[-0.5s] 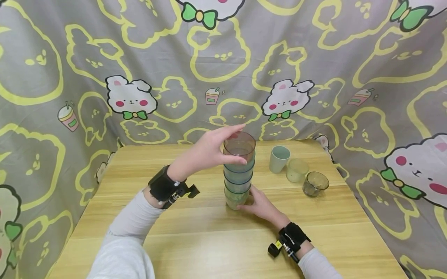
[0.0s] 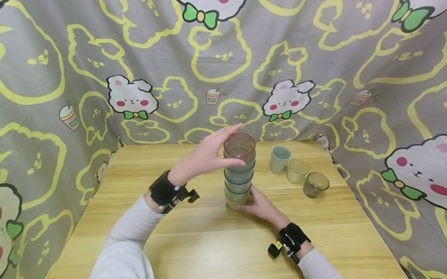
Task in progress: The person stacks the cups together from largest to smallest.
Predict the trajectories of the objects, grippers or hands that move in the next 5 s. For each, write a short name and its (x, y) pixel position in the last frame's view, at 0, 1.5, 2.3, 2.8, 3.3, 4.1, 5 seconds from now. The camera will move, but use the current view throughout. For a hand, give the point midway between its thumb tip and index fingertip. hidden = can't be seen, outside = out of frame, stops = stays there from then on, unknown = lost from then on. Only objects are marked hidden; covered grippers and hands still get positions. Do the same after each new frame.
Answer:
opaque mint green cup: (279, 159) (279, 159) (279, 159) (279, 159) (278, 159) (281, 147) (276, 98)
left hand: (243, 145) (234, 196) stops
right hand: (238, 196) (237, 196) (258, 183) (277, 156) (279, 153) (282, 141) (275, 85)

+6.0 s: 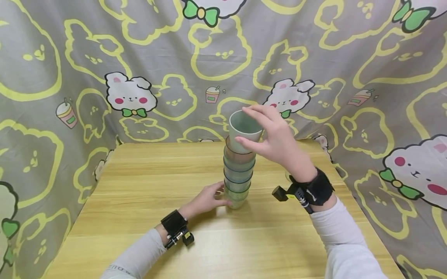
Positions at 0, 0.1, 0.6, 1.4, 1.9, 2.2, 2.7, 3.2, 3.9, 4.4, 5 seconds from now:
opaque mint green cup: (244, 132) (243, 134) (242, 141) stops
smoky gray transparent cup: (316, 184) (316, 184) (316, 184) (316, 184) (316, 184) (316, 184) (314, 182) (314, 182) (320, 161) (316, 138) (302, 108)
right hand: (241, 125) (239, 128) (237, 135) (289, 143) (307, 167) (312, 174) (314, 177) (314, 176) (320, 153) (314, 129) (296, 95)

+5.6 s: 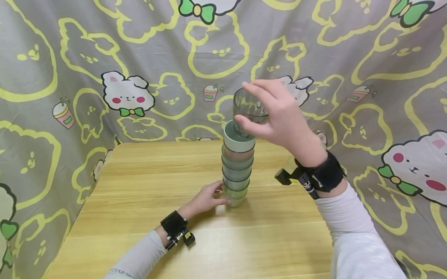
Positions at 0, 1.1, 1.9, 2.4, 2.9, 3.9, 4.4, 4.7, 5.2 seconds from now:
smoky gray transparent cup: (251, 111) (242, 127) stops
pale yellow translucent cup: (295, 168) (295, 168) (295, 168) (295, 168) (296, 166) (293, 153) (288, 131) (285, 120) (285, 90)
right hand: (242, 99) (245, 118) (281, 136) (287, 154) (291, 162) (290, 147) (283, 126) (278, 111) (274, 77)

